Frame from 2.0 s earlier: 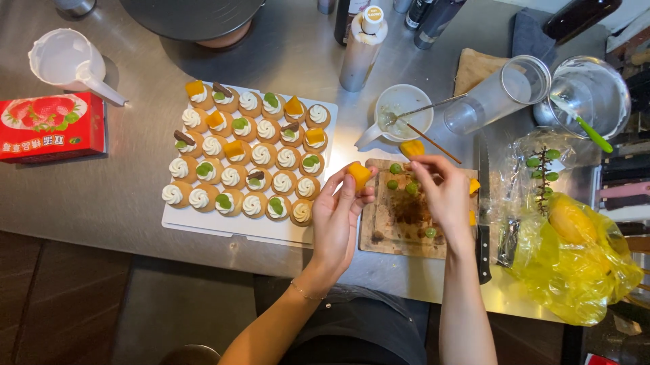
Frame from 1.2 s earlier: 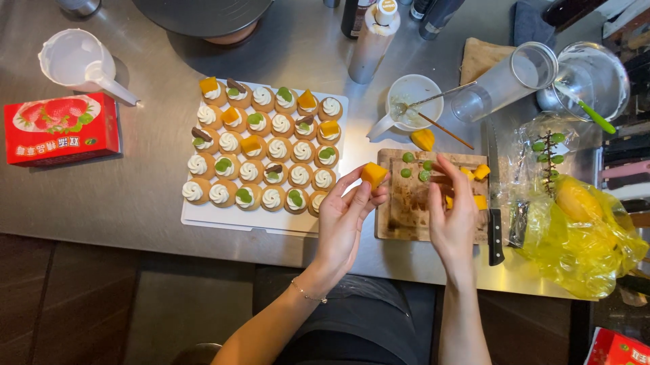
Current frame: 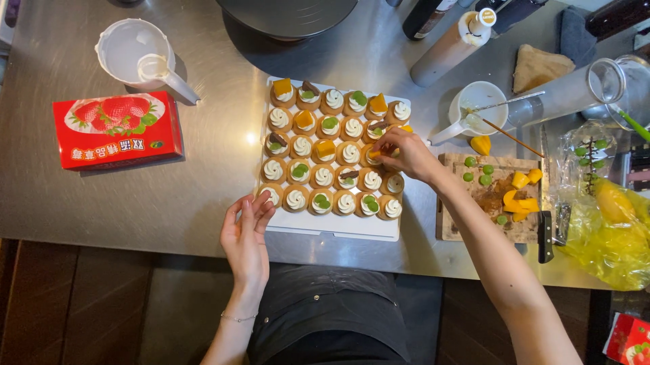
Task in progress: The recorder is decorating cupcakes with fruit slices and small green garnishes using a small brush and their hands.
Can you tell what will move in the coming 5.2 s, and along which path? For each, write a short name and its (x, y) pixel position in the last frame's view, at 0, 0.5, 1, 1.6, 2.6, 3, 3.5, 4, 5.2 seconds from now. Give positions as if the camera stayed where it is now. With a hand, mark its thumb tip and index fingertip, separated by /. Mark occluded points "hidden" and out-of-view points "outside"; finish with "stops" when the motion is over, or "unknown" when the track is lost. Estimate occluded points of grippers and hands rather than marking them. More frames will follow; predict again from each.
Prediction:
mango piece: (375, 155) (405, 151) stops
mango piece: hidden hidden hidden hidden (558, 202) (539, 214) (525, 253) (510, 238) (443, 214)
small wooden-handled brush: (509, 136) (509, 136) (509, 136) (509, 136) (509, 136) (509, 136) (509, 136) (544, 116) (626, 198)
left hand: (244, 205)/(253, 198) (243, 186)/(260, 181) (576, 52)/(597, 29) (530, 82)/(554, 68) (643, 189)/(647, 167) (536, 251)/(532, 241) (504, 242)/(510, 243) (516, 241)/(505, 220) (454, 232)/(453, 193)
right hand: (379, 160)/(379, 149) (422, 159)/(433, 142) (603, 198)/(612, 185) (553, 93)/(569, 77) (558, 218)/(565, 200) (535, 221)/(537, 199) (538, 256)/(551, 232) (543, 115)/(533, 112) (629, 194)/(590, 187)

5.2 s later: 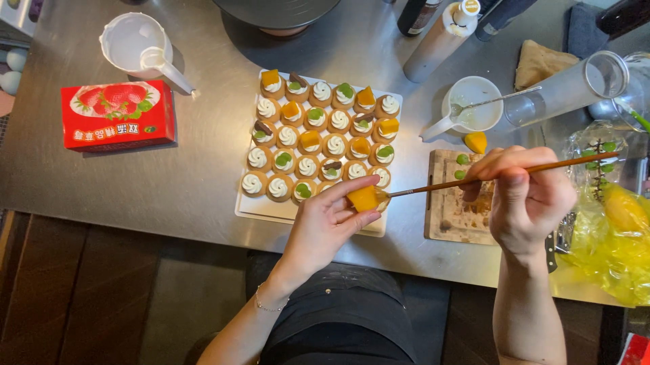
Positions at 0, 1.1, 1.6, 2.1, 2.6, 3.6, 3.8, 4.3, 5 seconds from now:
mango piece: (364, 199) (334, 195) (332, 190) (326, 201) (319, 216) (255, 147) (255, 145) (255, 148) (263, 158)
small wooden-handled brush: (498, 175) (400, 169) (438, 195) (536, 166) (510, 133) (504, 129) stops
left hand: (374, 217)/(376, 179) (346, 210)/(348, 177) (346, 207)/(345, 168) (340, 213)/(339, 179) (304, 214)/(319, 199) (243, 161)/(235, 147) (241, 157)/(236, 144) (248, 158)/(243, 150) (232, 169)/(227, 156)
right hand: (508, 175)/(488, 172) (416, 154)/(411, 161) (458, 199)/(446, 190) (561, 165)/(532, 167) (510, 130)/(500, 155) (259, 153)/(257, 140) (261, 151)/(259, 139) (262, 155)/(260, 142) (346, 175)/(350, 159)

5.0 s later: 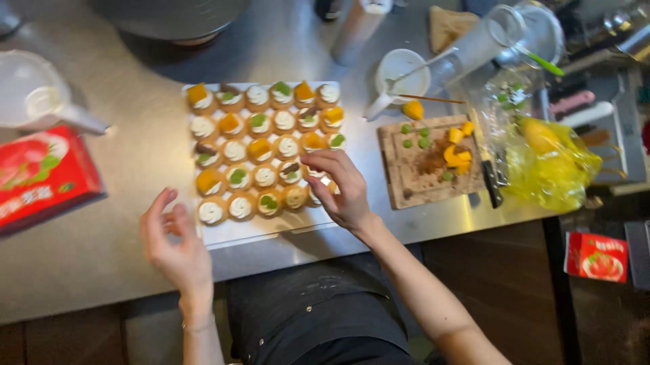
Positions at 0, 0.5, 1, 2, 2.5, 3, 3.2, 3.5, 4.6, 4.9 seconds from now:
mango piece: (452, 161) (452, 161) (464, 151) (476, 147) (449, 154) (438, 150) (452, 147) (461, 149) (473, 157) (477, 158)
small wooden-handled brush: (429, 98) (429, 98) (429, 98) (429, 98) (423, 97) (537, 77) (547, 109) (576, 117) (587, 103) (572, 133)
left hand: (181, 205)/(169, 193) (331, 178)/(331, 160) (429, 184)/(429, 167) (478, 156)/(467, 138) (456, 162)/(448, 145) (448, 158)/(436, 139) (462, 157)/(451, 135) (470, 161)/(459, 139) (482, 165)/(473, 141) (486, 164)/(482, 140)
right hand: (307, 175)/(307, 158) (494, 166)/(500, 157) (461, 170)/(455, 161) (477, 155)/(475, 138) (431, 100)/(436, 90) (554, 64)/(536, 71) (561, 98)/(539, 101) (581, 112)/(557, 113) (602, 86)/(579, 98) (558, 137)/(554, 129)

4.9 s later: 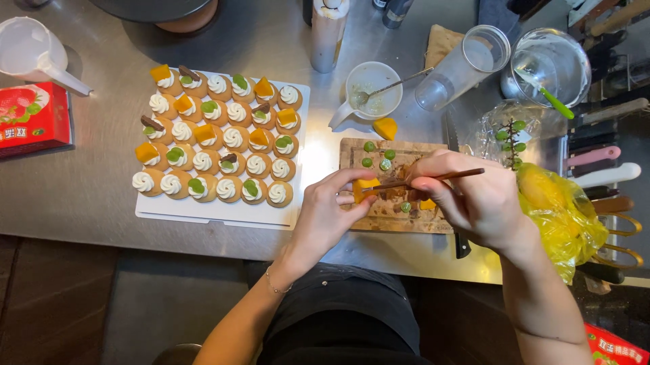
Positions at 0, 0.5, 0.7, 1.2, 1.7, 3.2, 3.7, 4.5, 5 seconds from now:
mango piece: (366, 190) (356, 187) (354, 189) (313, 215) (247, 255) (176, 176) (179, 189) stops
mango piece: (435, 192) (435, 192) (435, 192) (435, 192) (435, 192) (435, 192) (435, 192) (445, 191) (448, 189)
small wooden-handled brush: (425, 179) (474, 161) (460, 182) (421, 104) stops
left hand: (375, 199)/(374, 171) (364, 198)/(362, 173) (360, 202)/(358, 176) (323, 222)/(320, 200) (254, 264)/(253, 207) (98, 210)/(94, 191) (134, 201)/(135, 183) (336, 191)/(336, 175) (416, 197)/(421, 193)
right hand: (415, 181)/(419, 171) (497, 153)/(483, 159) (491, 179)/(476, 179) (439, 98)/(432, 101) (247, 263)/(236, 243) (179, 184)/(175, 173) (240, 187)/(248, 171) (436, 192)/(457, 182) (439, 199)/(467, 161)

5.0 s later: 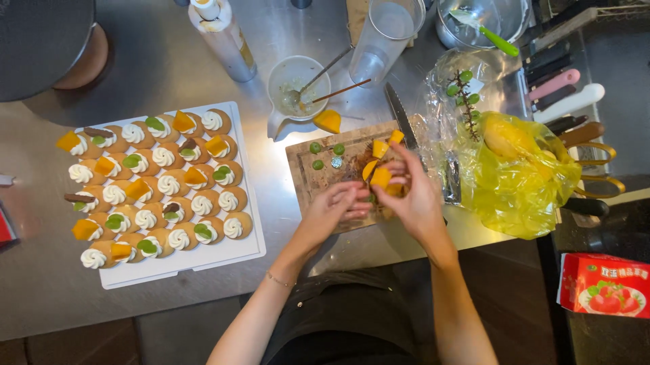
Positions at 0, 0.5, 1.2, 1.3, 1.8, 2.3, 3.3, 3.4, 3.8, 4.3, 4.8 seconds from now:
mango piece: (381, 177) (304, 215) (271, 212) (265, 207) (268, 201) (275, 205) (243, 229) (239, 229) (232, 227) (216, 194) (222, 196)
small wooden-handled brush: (337, 92) (337, 92) (349, 100) (360, 132) (346, 199) (353, 190) (338, 97) stops
left hand: (353, 193)/(360, 185) (307, 211)/(310, 201) (256, 215)/(272, 202) (247, 210)/(267, 197) (253, 210)/(263, 192) (268, 213)/(272, 193) (240, 239)/(240, 216) (238, 239)/(233, 216) (233, 234)/(217, 207) (208, 204)/(199, 191) (209, 205)/(207, 199)
right hand: (375, 189)/(393, 143) (355, 118)/(370, 101) (350, 92)/(342, 99) (367, 120)/(355, 133) (338, 199)/(334, 194) (361, 187)/(353, 185) (339, 120)/(355, 122) (328, 146)/(336, 147) (239, 234)/(233, 219) (227, 198)/(222, 188) (230, 196)/(225, 188)

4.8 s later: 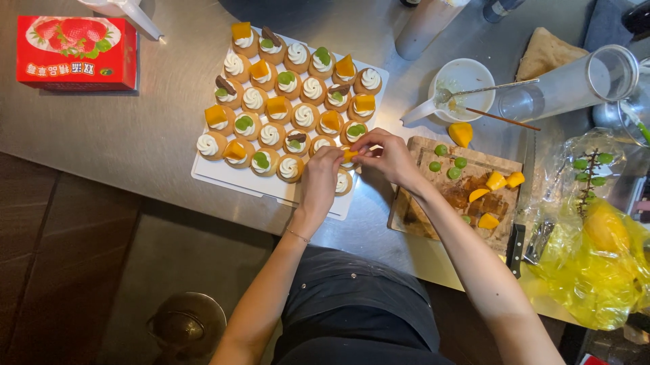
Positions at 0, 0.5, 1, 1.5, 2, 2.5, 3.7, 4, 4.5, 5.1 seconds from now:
mango piece: (496, 180) (496, 180) (496, 180) (494, 180) (494, 170) (502, 161) (404, 217) (384, 218) (359, 223) (365, 219)
small wooden-handled brush: (499, 118) (499, 118) (499, 118) (499, 118) (499, 118) (499, 118) (503, 213) (507, 229) (449, 190) (561, 168)
left hand: (341, 158)/(341, 152) (340, 162)/(335, 147) (412, 191)/(412, 169) (412, 197)/(417, 181) (425, 197)/(435, 181) (471, 186)/(470, 168) (418, 234)/(422, 198) (395, 232)/(401, 197) (370, 233)/(378, 202) (374, 239)/(383, 203)
right hand: (356, 159)/(354, 150) (449, 156)/(448, 148) (532, 205)/(530, 190) (497, 188)/(493, 175) (496, 180)/(494, 164) (502, 175)/(504, 162) (527, 211)/(505, 215) (506, 230)/(496, 233) (440, 179)/(436, 186) (545, 169)/(523, 177)

